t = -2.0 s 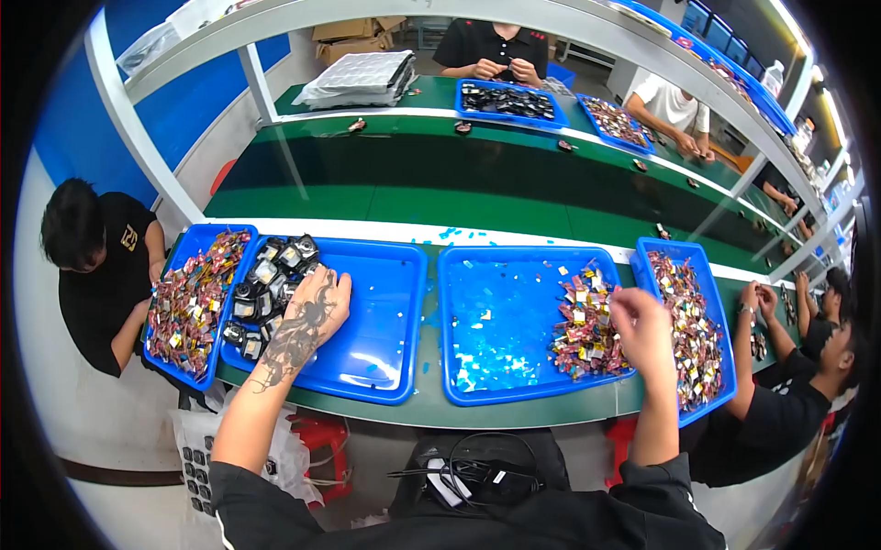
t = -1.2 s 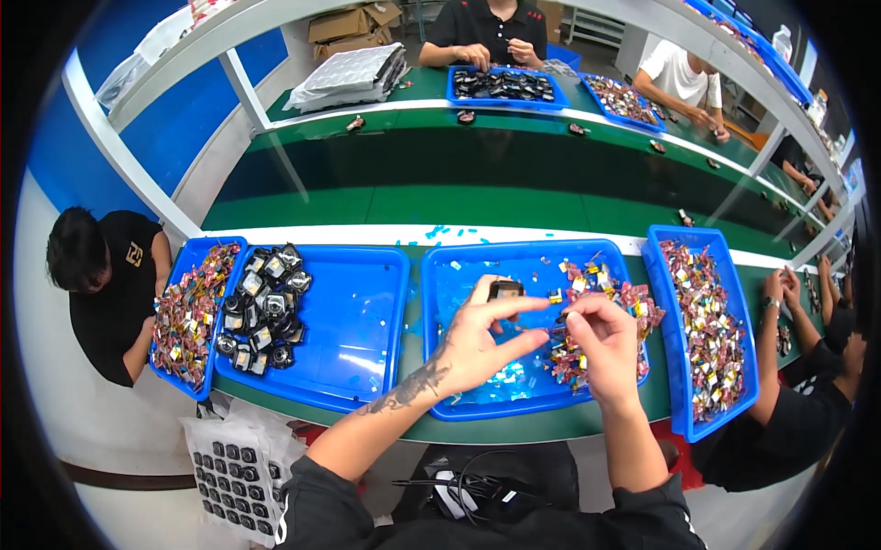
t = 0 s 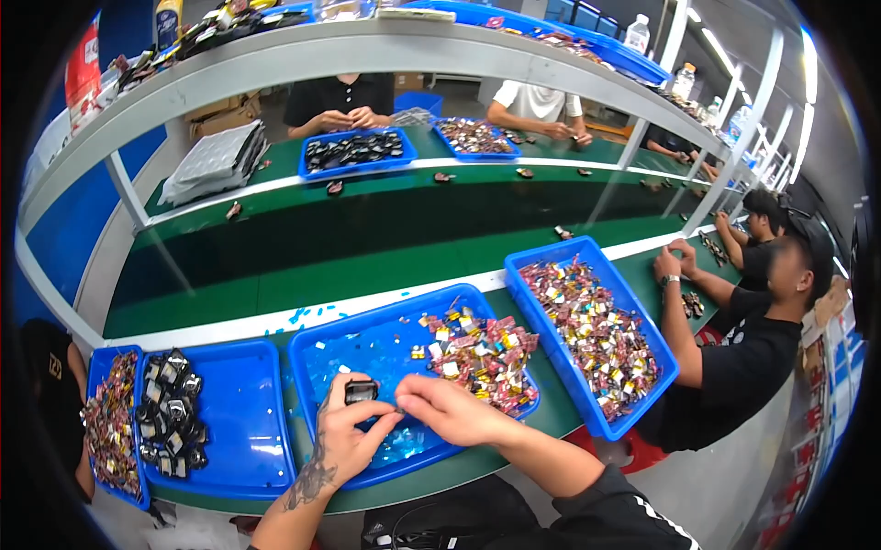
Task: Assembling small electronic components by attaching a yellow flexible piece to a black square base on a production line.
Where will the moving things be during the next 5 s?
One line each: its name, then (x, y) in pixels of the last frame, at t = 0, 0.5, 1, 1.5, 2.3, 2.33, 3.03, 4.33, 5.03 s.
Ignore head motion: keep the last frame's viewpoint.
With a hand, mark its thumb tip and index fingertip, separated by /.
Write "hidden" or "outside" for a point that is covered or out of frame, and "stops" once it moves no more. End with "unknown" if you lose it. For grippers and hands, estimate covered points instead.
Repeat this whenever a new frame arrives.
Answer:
black square casing: (361, 393) (347, 377) (350, 377) (364, 377) (362, 380) (361, 383) (382, 406) (378, 380) (404, 252)
pink circuit board with yellow battery: (401, 411) (383, 390) (357, 405) (368, 403) (373, 408) (373, 407) (399, 421) (383, 404) (411, 256)
left hand: (398, 420)/(392, 410) (400, 393)/(395, 385) (378, 382)/(376, 351) (387, 389)/(387, 361) (377, 387)/(380, 359) (377, 389)/(382, 361) (409, 421)/(412, 410) (386, 395)/(364, 376) (187, 412)/(170, 393)
right hand: (399, 402)/(399, 411) (412, 388)/(403, 377) (394, 387)/(384, 376) (398, 382)/(398, 375) (405, 411)/(413, 392) (406, 409)/(413, 392) (430, 409)/(434, 404) (400, 393)/(400, 361) (400, 254)/(416, 235)

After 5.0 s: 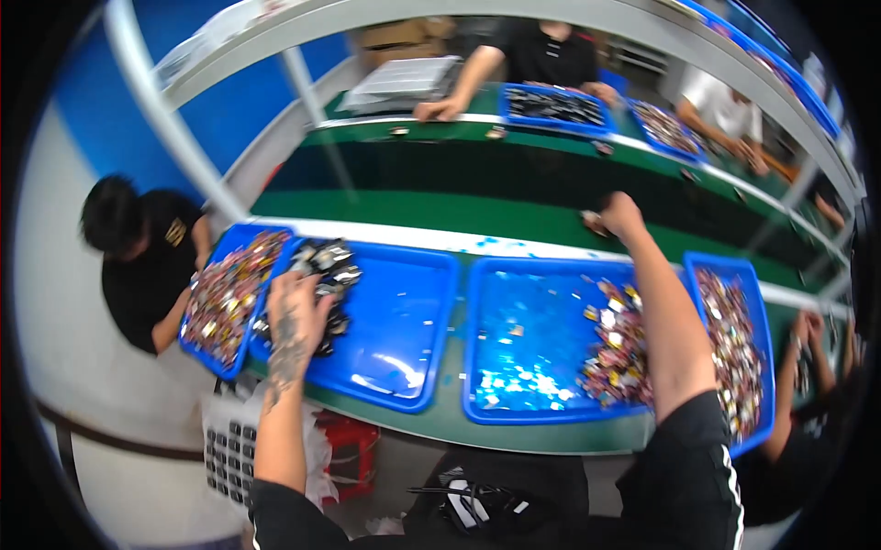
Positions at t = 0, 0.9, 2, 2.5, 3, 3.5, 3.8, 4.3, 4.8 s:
black square casing: (595, 221) (676, 239) stops
pink circuit board with yellow battery: (600, 227) (680, 244) stops
black square casing: hidden (515, 321) (542, 350) (532, 350) (524, 331) (532, 357) (522, 337) (564, 338) (567, 339)
pink circuit board with yellow battery: hidden hidden (565, 378) (565, 369) (552, 370) (540, 371) (537, 376) (566, 370) (562, 374)
left hand: (326, 300)/(315, 278) (539, 324)/(542, 312) (560, 372)/(562, 362) (544, 353)/(550, 348) (553, 352)/(552, 348) (533, 352)/(555, 325) (543, 362)/(546, 321) (560, 346)/(571, 322) (556, 353)/(567, 327)
right hand: (587, 222)/(604, 209) (597, 293)/(605, 286) (576, 362)/(571, 363) (561, 330)/(556, 339) (581, 337)/(577, 323) (559, 359)/(556, 350) (564, 346)/(551, 338) (581, 355)/(580, 337) (570, 350)/(573, 344)

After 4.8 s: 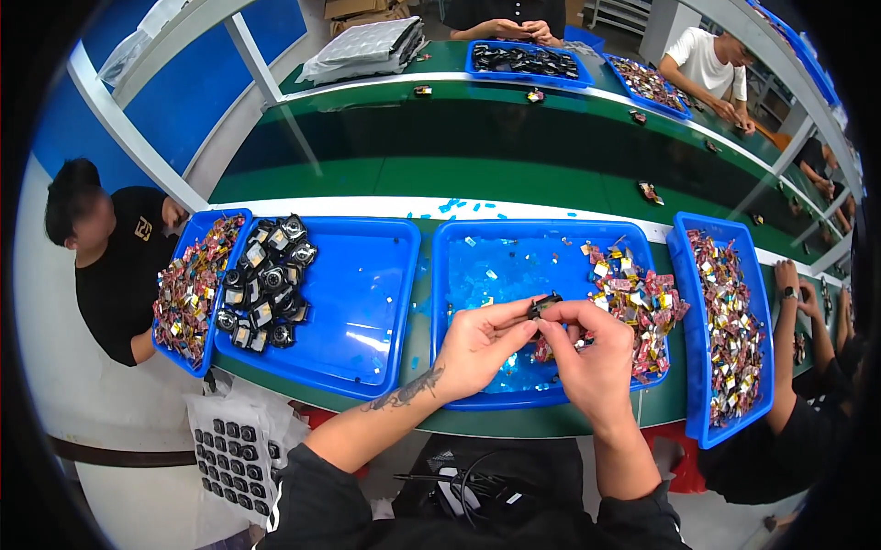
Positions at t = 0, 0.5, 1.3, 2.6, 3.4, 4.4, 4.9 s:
black square casing: (545, 307) (550, 316) (534, 319) hidden (592, 180) stops
pink circuit board with yellow battery: (542, 346) (548, 359) (549, 351) hidden (588, 176) stops
left hand: (531, 328)/(542, 297) (533, 337)/(545, 308) (535, 343)/(551, 325) (537, 342)/(546, 300) (301, 278)/(292, 254) (302, 261)/(296, 261) (544, 333)/(544, 319)
right hand: (547, 325)/(550, 318) (548, 329)/(565, 335) (562, 347)/(563, 339) (545, 331)/(569, 296) (567, 168)/(576, 152) (571, 332)/(568, 324) (563, 321)/(562, 313)

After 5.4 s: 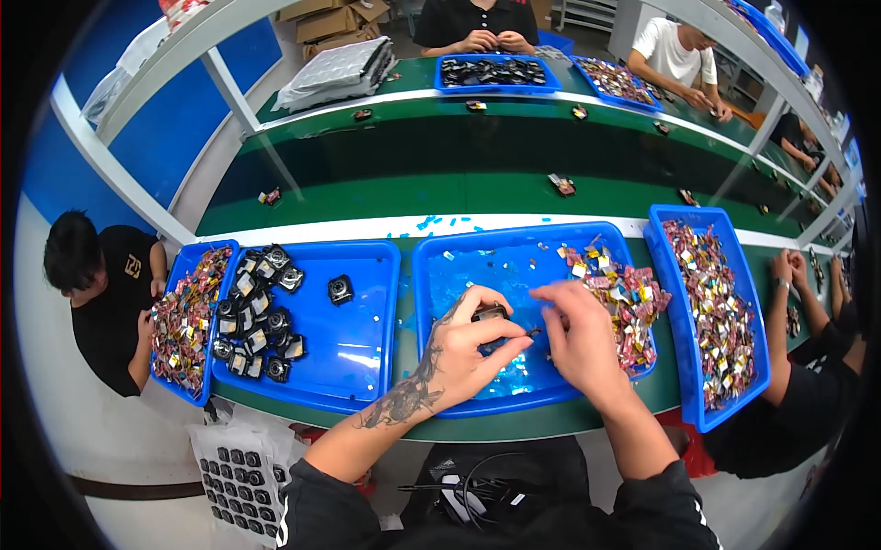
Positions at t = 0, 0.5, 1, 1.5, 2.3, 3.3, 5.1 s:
black square casing: (489, 319) (491, 298) (500, 313) (502, 312) (524, 305) (527, 311) (535, 327)
pink circuit board with yellow battery: (531, 337) (538, 322) (524, 351) (514, 356) (523, 343) (528, 349) (534, 365)
left hand: (524, 343)/(518, 332) (496, 311)/(482, 276) (511, 321)/(508, 280) (501, 303)/(502, 280) (512, 318)/(521, 286) (515, 333)/(525, 300) (526, 355)/(539, 329)
right hand: (543, 309)/(539, 296) (560, 319)/(555, 310) (542, 339)/(538, 331) (536, 338)/(530, 330) (542, 328)/(538, 311) (530, 327)/(538, 322) (542, 347)/(561, 329)

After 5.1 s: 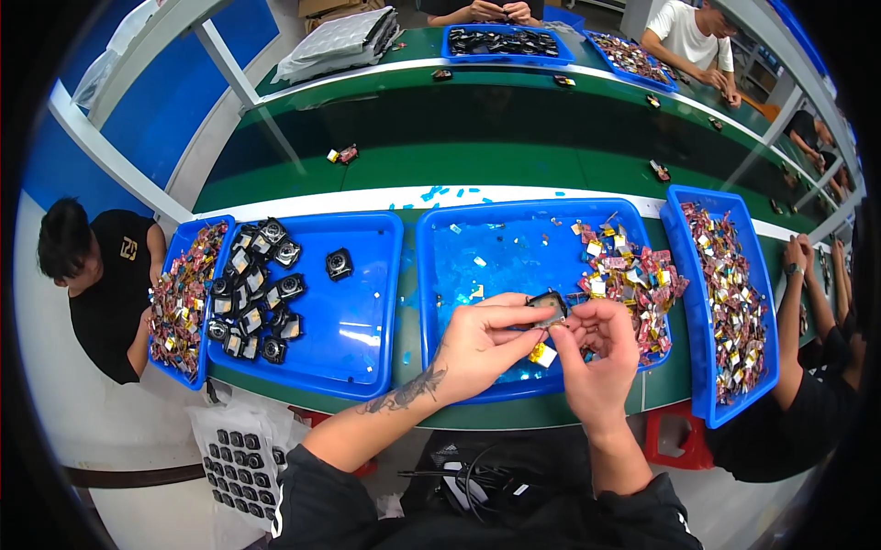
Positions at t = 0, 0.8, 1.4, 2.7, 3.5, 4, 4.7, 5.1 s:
black square casing: (546, 308) (563, 272) outside hidden hidden hidden hidden hidden
pink circuit board with yellow battery: (544, 349) (559, 300) outside hidden hidden hidden hidden hidden
black square casing: hidden hidden hidden hidden hidden hidden (345, 295) (497, 248)
left hand: (536, 338)/(550, 310) (528, 329)/(507, 259) (539, 329)/(553, 291) (351, 337)/(342, 306) (317, 344)/(291, 311) (316, 333)/(297, 313) (350, 293)/(361, 267) (495, 240)/(506, 226)
right hand: (553, 330)/(574, 311) (577, 279)/(591, 230) outside (711, 43)/(710, 35) outside unknown

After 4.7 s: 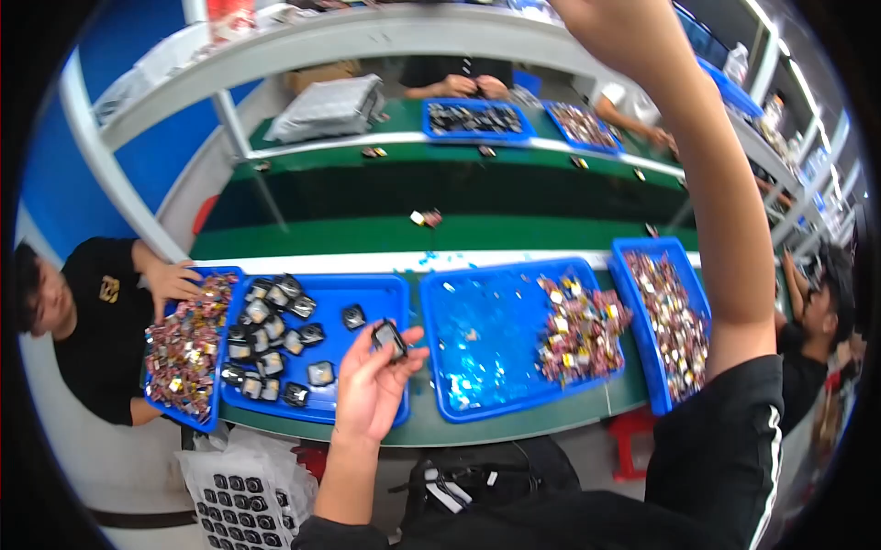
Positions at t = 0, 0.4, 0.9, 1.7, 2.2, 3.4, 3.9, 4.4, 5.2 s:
black square casing: (390, 341) (502, 306) (506, 313) (524, 336) (521, 333) hidden hidden hidden (545, 337)
pink circuit board with yellow battery: hidden hidden (562, 326) (553, 366) (551, 361) hidden hidden hidden (538, 372)
left hand: (396, 339)/(401, 319) (502, 301)/(506, 290) (530, 330)/(531, 302) (542, 365)/(541, 359) (539, 363)/(538, 356) (483, 320)/(469, 289) (480, 297)/(475, 284) (472, 303)/(475, 291) (538, 344)/(547, 321)
right hand: (524, 30)/(530, 3) (582, 315)/(584, 308) (575, 322)/(574, 315) (561, 351)/(554, 355) (557, 345)/(553, 354) (581, 369)/(577, 361) (657, 471)/(661, 471) (776, 502)/(778, 501) (547, 355)/(550, 351)

